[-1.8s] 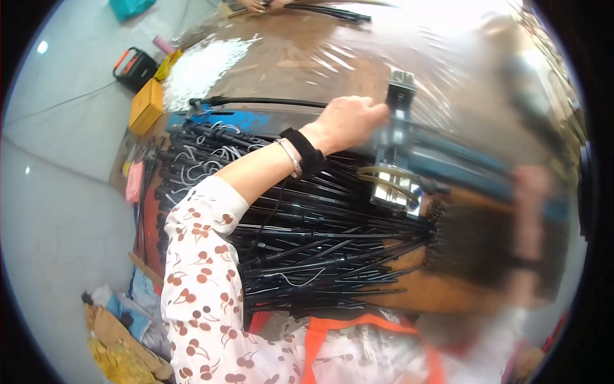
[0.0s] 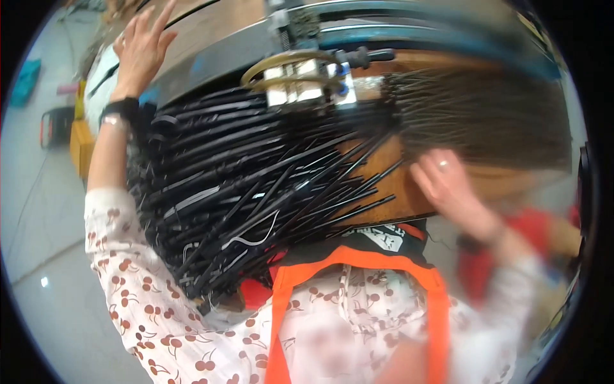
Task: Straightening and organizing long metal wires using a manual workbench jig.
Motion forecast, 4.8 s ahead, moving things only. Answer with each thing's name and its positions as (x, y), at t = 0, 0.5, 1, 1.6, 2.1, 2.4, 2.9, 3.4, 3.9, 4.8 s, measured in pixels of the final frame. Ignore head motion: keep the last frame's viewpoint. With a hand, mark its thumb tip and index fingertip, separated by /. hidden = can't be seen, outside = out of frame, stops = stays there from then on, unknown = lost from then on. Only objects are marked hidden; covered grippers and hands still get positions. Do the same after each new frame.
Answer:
black umbrella shaft: hidden hidden hidden (280, 228) (269, 215) (270, 223) (361, 182) (497, 49) outside (42, 165)
long coiled metal spring: hidden hidden hidden hidden hidden hidden (477, 146) (534, 100) (515, 77) hidden
right hand: (428, 182)/(420, 169) (433, 186)/(423, 174) (423, 217)/(419, 207) (420, 167)/(417, 157) (417, 162)/(418, 163) (430, 182)/(418, 166) (467, 164)/(497, 131) (532, 107)/(546, 91) (503, 91)/(531, 50) (255, 2)/outside

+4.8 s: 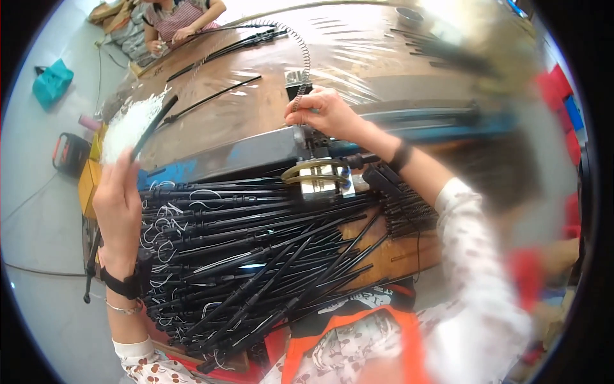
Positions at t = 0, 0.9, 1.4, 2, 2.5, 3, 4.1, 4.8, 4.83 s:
black umbrella shaft: (113, 187) (140, 192) (216, 144) (221, 150) (216, 153) (189, 129) (210, 107) stops
black umbrella shaft: hidden hidden hidden hidden hidden hidden (309, 243) (348, 221) (353, 217)
long coiled metal spring: (259, 23) (271, 80) hidden hidden hidden hidden hidden hidden hidden
left hand: (133, 162)/(131, 143) (166, 164)/(166, 152) (279, 131)/(273, 128) (286, 133)/(282, 133) (288, 125)/(279, 128) (253, 125)/(253, 120) (329, 238)/(347, 213) (365, 220)/(379, 200) (366, 220)/(380, 199)
right hand: (289, 121)/(290, 117) (361, 103)/(356, 103) (446, 109)/(445, 108) (428, 124)/(424, 113) (380, 156)/(377, 144) (401, 240)/(403, 230) (383, 202)/(382, 196) (409, 195)/(406, 179) (410, 197)/(408, 179)

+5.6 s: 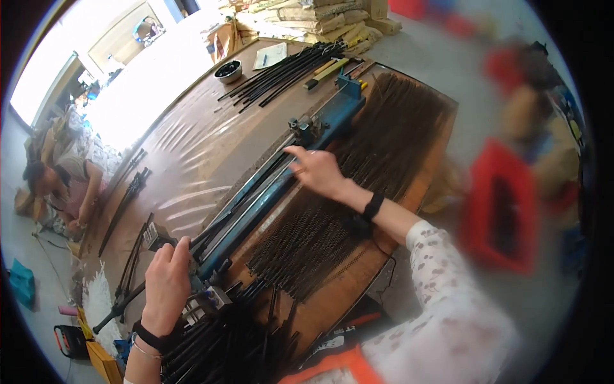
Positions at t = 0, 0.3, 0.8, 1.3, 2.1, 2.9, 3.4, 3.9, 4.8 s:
black umbrella shaft: (153, 278) (152, 283) (103, 324) (114, 371) (130, 315) (138, 312) (143, 303) (124, 303) hidden
long coiled metal spring: (264, 178) (247, 210) (148, 246) (94, 270) hidden hidden hidden hidden hidden
left hand: (189, 257)/(193, 238) (171, 273)/(176, 256) (108, 313)/(104, 309) (112, 356)/(107, 351) (155, 286)/(153, 288) (161, 283)/(161, 284) (164, 276)/(162, 279) (137, 287)/(133, 280) (275, 341)/(269, 337)
right hand: (283, 181)/(276, 154) (239, 226)/(219, 224) (223, 226)/(213, 221) (150, 287)/(149, 281) (259, 164)/(258, 164) (228, 232)/(217, 226) (226, 270)/(214, 263) (295, 299)/(287, 294) (271, 303)/(278, 299)

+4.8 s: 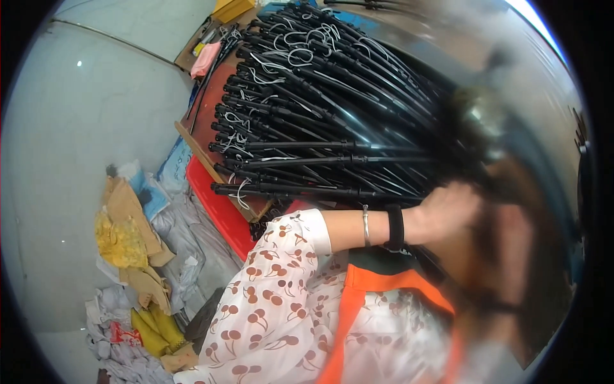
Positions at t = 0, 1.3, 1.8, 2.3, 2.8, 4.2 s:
black umbrella shaft: (369, 195) (570, 157) (563, 146) (548, 100) (532, 96) (472, 27)
long coiled metal spring: hidden (555, 252) (572, 238) (568, 204) (557, 197) (556, 155)
left hand: (463, 213)/(466, 204) (562, 181)/(569, 192) (558, 162)/(567, 170) (551, 127)/(561, 137) (537, 133)/(550, 142) (505, 84)/(534, 96)
right hand: (504, 206)/(498, 209) (555, 229)/(570, 215) unknown

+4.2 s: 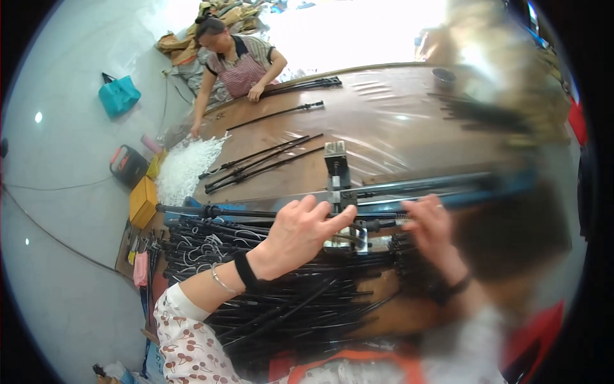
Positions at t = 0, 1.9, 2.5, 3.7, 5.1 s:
black umbrella shaft: (273, 215) (253, 196) (266, 196) (244, 172) (259, 177)
left hand: (322, 228)/(348, 212) (308, 191)/(301, 194) (316, 193)/(312, 194) (282, 177)/(288, 168) (312, 290)/(331, 271)
right hand: (410, 221)/(410, 209) (455, 170)/(454, 166) (451, 181)/(449, 174) (411, 292)/(409, 283) (409, 265)/(412, 259)

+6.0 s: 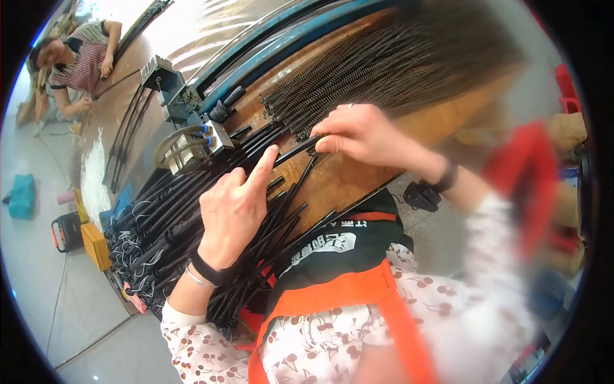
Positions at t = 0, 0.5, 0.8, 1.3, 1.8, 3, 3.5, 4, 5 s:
black umbrella shaft: (230, 197) (262, 184) (269, 137) (285, 111) (323, 65) (299, 24) (205, 50) (115, 142) (80, 249)
long coiled metal spring: (408, 101) (427, 115) (435, 90) (458, 93) (486, 87) (453, 1) outside (260, 50) (85, 112)
left hand: (259, 176)/(273, 147) (297, 170)/(312, 145) (316, 124)/(321, 107) (321, 112)/(338, 91) (350, 71)/(383, 37) (319, 41)/outside (219, 50)/(241, 17) (144, 121)/(155, 84) (83, 216)/(76, 206)
right hand: (322, 143)/(317, 132) (348, 146)/(336, 128) (398, 116)/(412, 94) (482, 152)/(480, 151) (484, 85)/(504, 73) outside/(468, 10) (388, 18)/outside (246, 57)/(220, 28) (164, 80)/(166, 82)

